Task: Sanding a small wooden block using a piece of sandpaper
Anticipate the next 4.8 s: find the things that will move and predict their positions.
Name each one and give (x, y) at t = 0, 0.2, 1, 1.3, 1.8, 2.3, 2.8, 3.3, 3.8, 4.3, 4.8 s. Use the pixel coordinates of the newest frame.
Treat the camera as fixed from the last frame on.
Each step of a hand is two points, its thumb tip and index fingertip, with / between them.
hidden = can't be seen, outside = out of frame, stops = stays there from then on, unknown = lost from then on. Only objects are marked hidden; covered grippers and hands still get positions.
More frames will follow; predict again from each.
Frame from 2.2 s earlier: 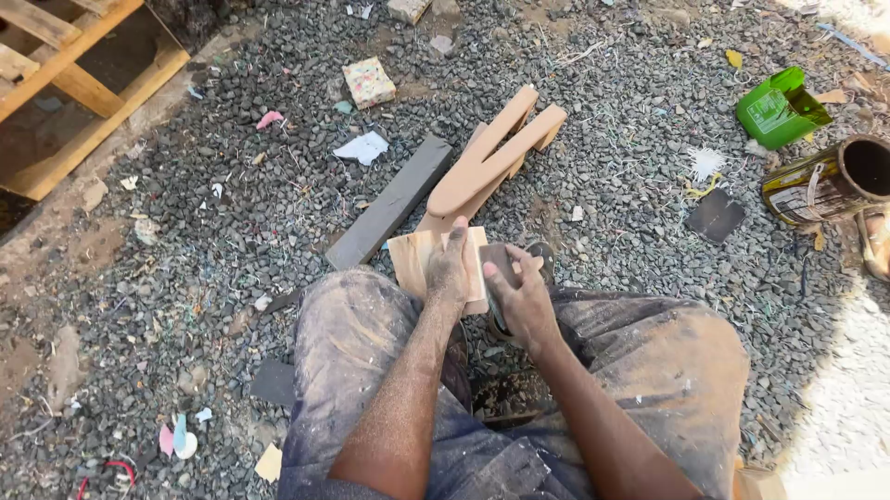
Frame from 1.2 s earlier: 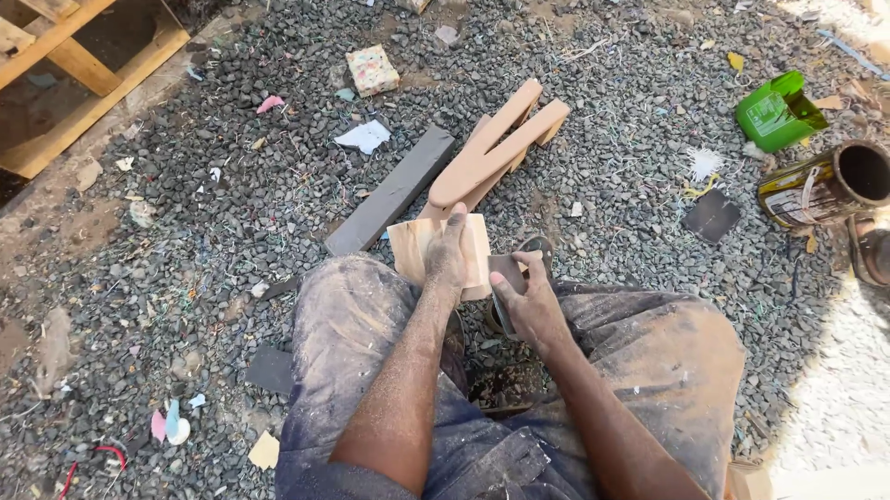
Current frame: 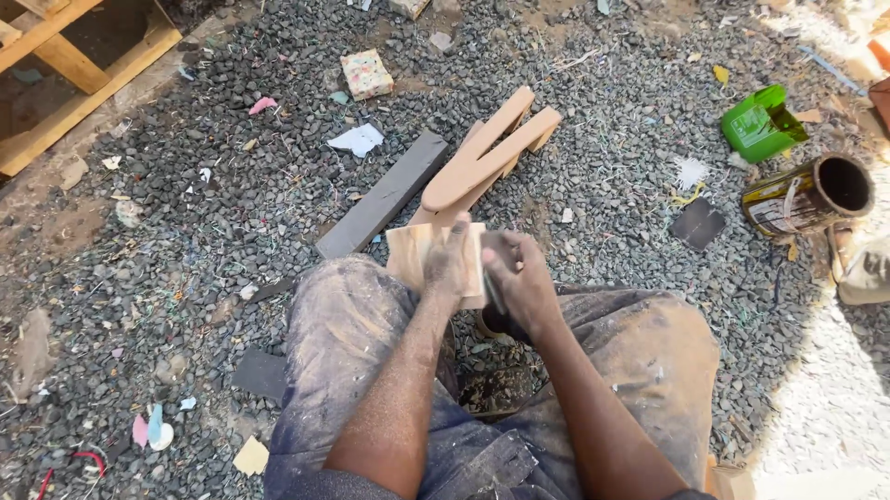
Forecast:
folded dark sandpaper: (496, 267) (491, 280) (495, 299) (503, 296) (507, 292) (510, 288) (508, 287) (504, 286) (508, 281) (506, 279) (513, 273)
left hand: (468, 216)/(464, 234) (453, 208)/(459, 221) (447, 205)/(456, 225) (443, 206)/(452, 226) (444, 207)/(453, 221) (439, 206)/(450, 224) (439, 207)/(450, 226) (445, 205)/(456, 224) (445, 205)/(450, 221) (477, 242)/(434, 216) (485, 268)/(420, 226)
right hand: (478, 251)/(498, 236) (460, 300)/(488, 262) (491, 314)/(486, 280) (504, 314)/(485, 279) (511, 301)/(495, 291) (509, 298)/(491, 288) (503, 291)/(489, 285) (496, 288)/(487, 283) (504, 297)/(494, 276) (504, 298)/(494, 272) (503, 281)/(502, 261)

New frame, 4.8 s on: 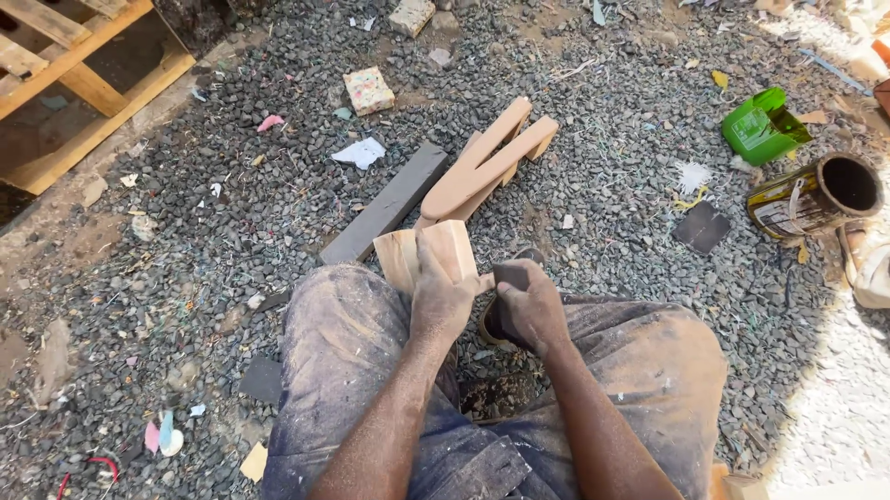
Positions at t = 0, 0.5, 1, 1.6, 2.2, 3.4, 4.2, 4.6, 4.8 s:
pale wooden block assembly: (427, 257) (425, 261) (432, 262) (442, 265) stops
folded dark sandpaper: (510, 282) (489, 296) (492, 299) (494, 307) (504, 317) (504, 325) (503, 302) (509, 303) (493, 314)
left hand: (481, 276)/(418, 236) (443, 240)/(437, 246) (452, 237)/(451, 242) (457, 240)/(459, 246) (478, 237)/(473, 255) (466, 235)/(462, 244) (474, 237)/(469, 249) (469, 237)/(465, 250) (462, 234)/(459, 252)
right hand: (500, 290)/(499, 270) (471, 319)/(477, 274) (477, 297)/(495, 269) (473, 320)/(486, 276) (486, 287)/(492, 277) (493, 284)/(511, 288) (510, 263)/(529, 277) (516, 265)/(532, 278) (501, 258)/(507, 269)

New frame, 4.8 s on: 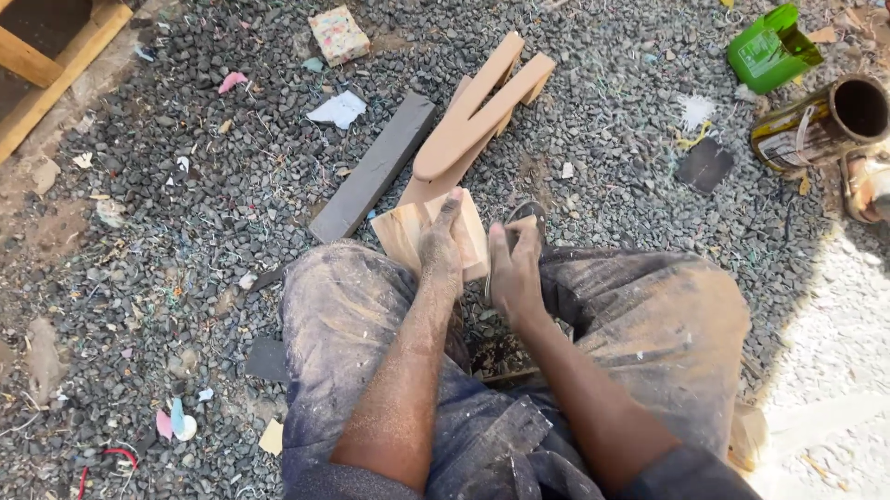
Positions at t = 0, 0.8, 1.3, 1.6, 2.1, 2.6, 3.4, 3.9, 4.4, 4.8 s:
pale wooden block assembly: (432, 233) (427, 228) (425, 224) (424, 220) (440, 213) (468, 202) (513, 167) (527, 157) (523, 181) (520, 215)
folded dark sandpaper: (491, 278) (494, 261) (486, 251) (481, 254) (507, 234) (540, 239) (586, 210) (606, 166) (628, 190) (612, 232)
left hand: (453, 196)/(451, 215) (426, 182)/(438, 190) (431, 184)/(440, 190) (439, 172)/(440, 185) (461, 166)/(463, 180) (516, 162)/(515, 185) (543, 128)/(550, 165) (563, 160)/(558, 149) (549, 194)/(561, 176) (535, 227)/(545, 215)
right hand: (496, 219)/(503, 229) (503, 259)/(486, 221) (504, 270)/(481, 220) (490, 272)/(469, 219) (503, 253)/(494, 197) (541, 211)/(535, 177) (554, 183)/(594, 155) (569, 175)/(619, 118) (579, 202)/(630, 140) (564, 240)/(623, 185)

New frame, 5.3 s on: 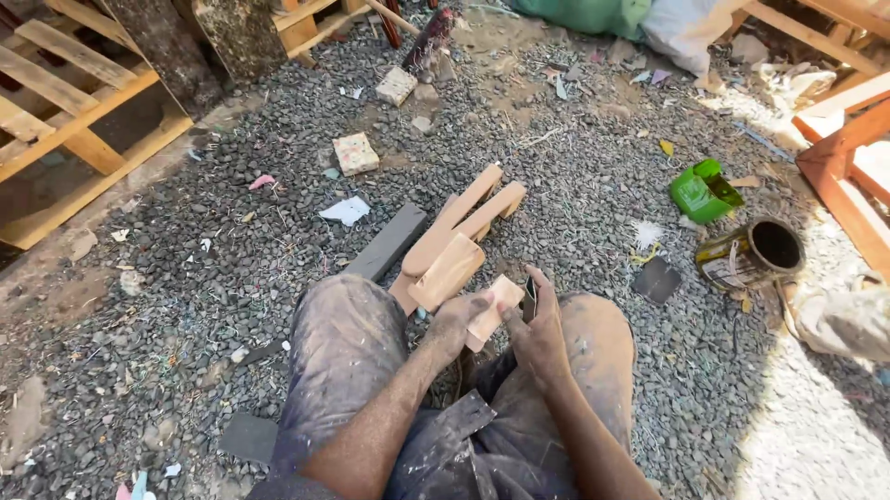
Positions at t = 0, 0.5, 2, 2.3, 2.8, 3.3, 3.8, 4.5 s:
pale wooden block assembly: (467, 289) (467, 287) (459, 285) (454, 289) stops
folded dark sandpaper: (528, 300) (532, 306) (518, 339) (519, 339) (515, 315) (513, 327) stops
left hand: (484, 303)/(487, 289) (482, 289)/(489, 293) (470, 304)/(472, 295) (461, 305)/(471, 296) (451, 301)/(472, 298) (450, 308)/(468, 304) stops
right hand: (496, 306)/(528, 265) (495, 298)/(525, 266) (510, 316)/(523, 312) (482, 326)/(517, 319) (478, 302)/(517, 299) (493, 306)/(521, 304) (491, 311)/(515, 306) (488, 314)/(513, 307)

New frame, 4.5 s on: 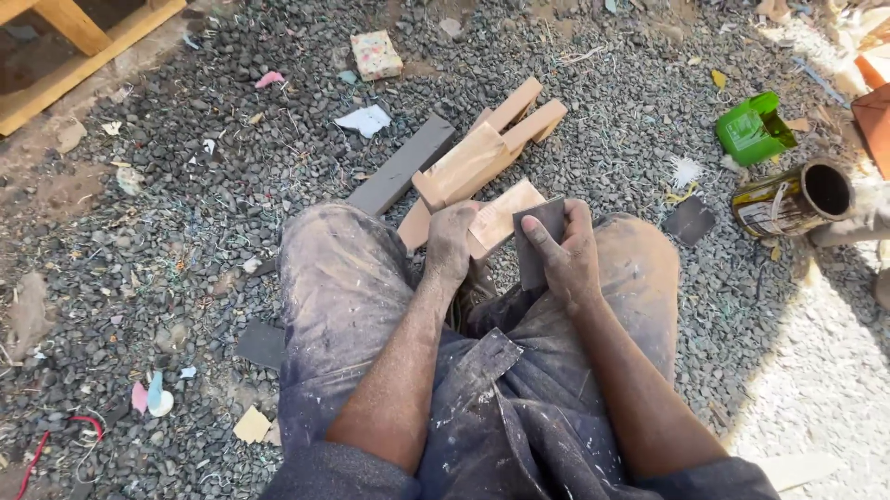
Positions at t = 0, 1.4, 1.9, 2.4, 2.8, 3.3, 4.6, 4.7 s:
pale wooden block assembly: (478, 192) (489, 188) (486, 184) (495, 173) (495, 176) (493, 186) (484, 190) (486, 184)
folded dark sandpaper: (540, 240) (551, 235) (532, 237) (563, 222) (553, 226) (551, 238) (554, 209) (529, 227)
left hand: (479, 208)/(491, 209) (496, 209)/(509, 204) (497, 199)/(508, 193) (500, 198)/(512, 188) (505, 201)/(527, 175) (511, 219)/(537, 173) (491, 190)/(502, 188) (493, 188)/(502, 185)
right hand: (517, 221)/(545, 218) (531, 213)/(573, 198) (505, 263)/(546, 200) (561, 203)/(571, 188) (531, 201)/(560, 177) (531, 216)/(555, 189) (531, 193)/(567, 172) (508, 224)/(535, 200)

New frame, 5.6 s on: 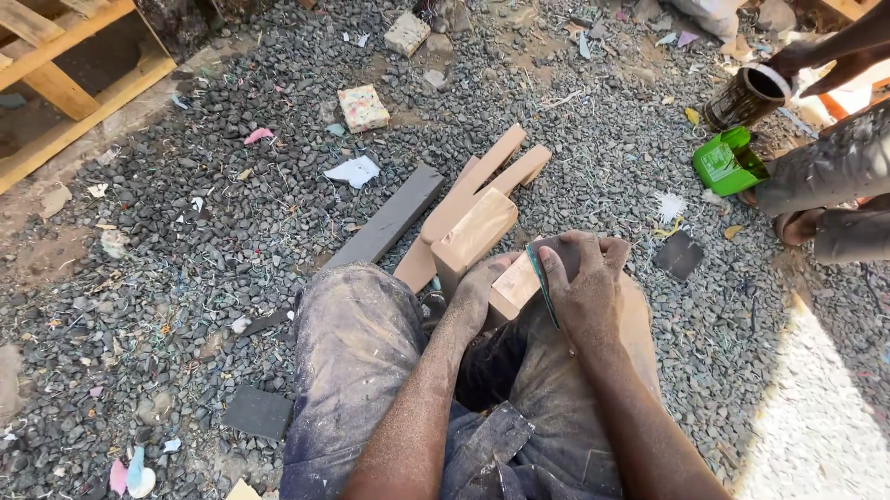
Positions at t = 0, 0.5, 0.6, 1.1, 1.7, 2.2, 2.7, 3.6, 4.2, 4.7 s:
folded dark sandpaper: (552, 271) (499, 308) (507, 306) (546, 322) (538, 286) (546, 286) (529, 263) (500, 275) (499, 274) (540, 289)
left hand: (508, 263)/(524, 254) (496, 260)/(511, 254) (492, 259)/(512, 253) (503, 265)/(516, 261) (502, 263)/(512, 260) (501, 255)/(508, 266) (502, 253)/(508, 258) (495, 264)/(498, 274) (499, 271)/(516, 273) (503, 258)/(483, 257)
right hand: (546, 252)/(564, 242) (483, 336)/(508, 275) (494, 333)/(507, 279) (541, 297)/(538, 287) (531, 281)/(528, 257) (526, 280)/(529, 255) (505, 269)/(528, 231) (476, 282)/(488, 253) (475, 282)/(489, 252) (514, 294)/(533, 264)

